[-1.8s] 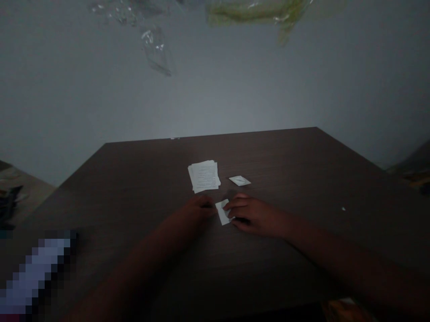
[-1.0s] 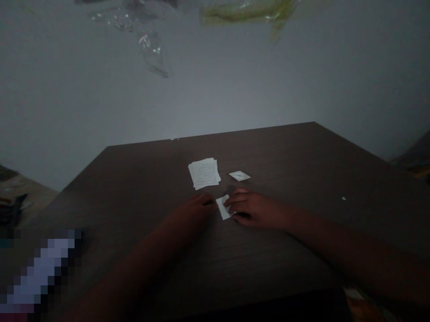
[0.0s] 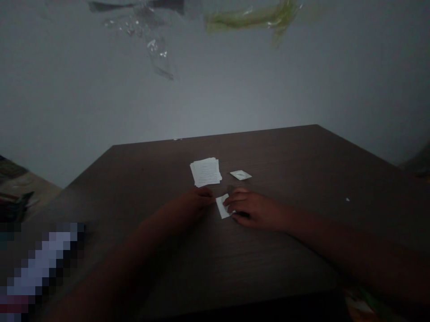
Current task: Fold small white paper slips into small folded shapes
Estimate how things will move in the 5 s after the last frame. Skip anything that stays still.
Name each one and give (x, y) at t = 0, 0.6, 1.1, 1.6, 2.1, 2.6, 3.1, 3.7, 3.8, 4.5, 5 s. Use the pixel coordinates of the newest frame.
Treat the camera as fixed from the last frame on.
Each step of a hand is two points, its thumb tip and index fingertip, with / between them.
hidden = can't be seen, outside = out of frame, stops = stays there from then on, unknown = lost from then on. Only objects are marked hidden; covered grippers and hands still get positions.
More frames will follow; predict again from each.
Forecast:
left hand: (204, 207)/(220, 208) (203, 207)/(221, 207) (203, 207)/(218, 207) (206, 208)/(217, 210) (206, 211)/(219, 213) (207, 211)/(221, 212) (203, 211)/(221, 210) (215, 208)/(217, 205) (216, 207)/(218, 204) (217, 208)/(220, 206) (220, 211)/(219, 206)
right hand: (230, 216)/(226, 220) (231, 219)/(225, 222) (230, 218)/(221, 218) (231, 220)/(223, 216) (231, 220)/(221, 218) (229, 221)/(218, 219) (229, 220)/(220, 219) (228, 214)/(219, 217) (228, 214)/(219, 217) (227, 205)/(223, 209) (228, 207)/(224, 209)

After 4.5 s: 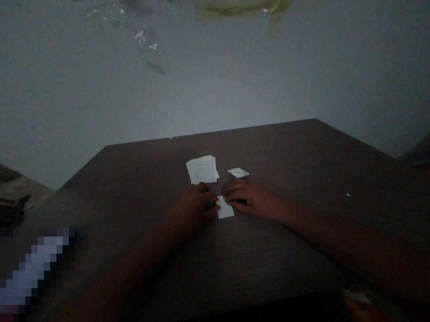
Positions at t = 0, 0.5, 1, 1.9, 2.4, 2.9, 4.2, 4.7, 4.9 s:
left hand: (215, 207)/(218, 204) (218, 210)/(217, 205) (217, 210)/(217, 205) (220, 213)/(218, 204) (221, 212)/(220, 205) (219, 214)/(226, 211) (226, 214)/(229, 203) stops
right hand: (225, 204)/(221, 208) (226, 206)/(222, 208) (230, 214)/(220, 207) (229, 202)/(228, 206) (228, 196)/(227, 200) (229, 211)/(228, 210) (230, 198)/(234, 202) (233, 208)/(236, 215) (234, 214)/(238, 220)

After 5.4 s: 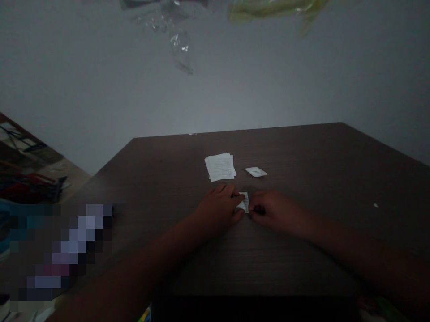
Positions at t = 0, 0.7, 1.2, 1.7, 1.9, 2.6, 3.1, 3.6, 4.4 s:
right hand: (250, 214)/(251, 221) (245, 194)/(248, 201) (246, 199)/(246, 206) (249, 215)/(251, 222) (250, 213)/(250, 219) (245, 196)/(246, 201) (249, 211)/(247, 218) (247, 194)/(245, 200) (247, 206)/(249, 213)

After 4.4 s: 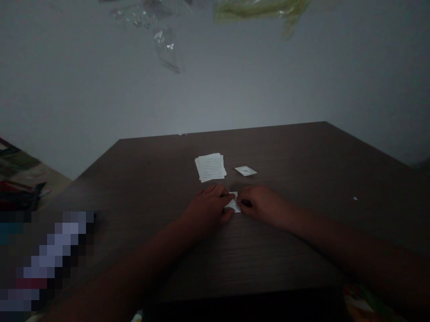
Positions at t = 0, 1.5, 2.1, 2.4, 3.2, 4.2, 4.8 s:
right hand: (238, 206)/(240, 213) (240, 207)/(242, 216) (238, 204)/(239, 211) (236, 194)/(238, 201) (239, 210)/(240, 218) (237, 196)/(235, 197) (236, 196)/(235, 197)

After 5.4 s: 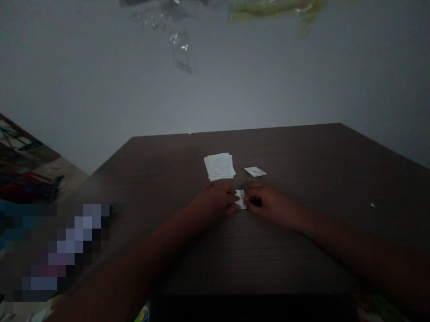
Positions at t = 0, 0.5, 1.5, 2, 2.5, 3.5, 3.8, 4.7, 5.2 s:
small white folded paper slip: (240, 199) (237, 199) (244, 201) (242, 199) (237, 189) (239, 197) stops
left hand: (234, 206)/(237, 204) (229, 202)/(236, 194) (233, 205)/(242, 206) (245, 224)/(241, 206) (246, 225)/(237, 196) (231, 203)/(240, 196) (230, 200)/(237, 196) (236, 207)/(240, 205) (234, 201)/(237, 201)
right hand: (246, 204)/(245, 208) (245, 205)/(244, 206) (255, 207)/(246, 210) (250, 225)/(243, 215) (234, 245)/(231, 198) (243, 214)/(234, 200) (247, 211)/(237, 202) (244, 200)/(243, 202) (245, 200)/(243, 204)

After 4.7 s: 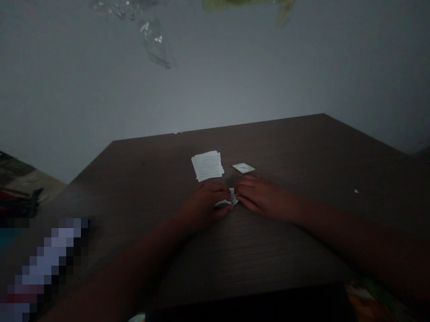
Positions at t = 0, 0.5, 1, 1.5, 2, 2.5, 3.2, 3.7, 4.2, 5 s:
small white folded paper slip: (230, 197) (229, 194) (227, 192) stops
left hand: (228, 206)/(232, 203) (226, 200)/(229, 200) (223, 199)/(228, 197) (223, 200)/(226, 195) stops
right hand: (235, 198)/(234, 200) (235, 198)/(234, 202) (235, 206)/(223, 206) (237, 212)/(227, 211) (238, 216)/(224, 210) (237, 218)/(225, 208) (232, 223)/(221, 203) (233, 222)/(221, 202) (232, 213)/(220, 202) (232, 215)/(221, 200)

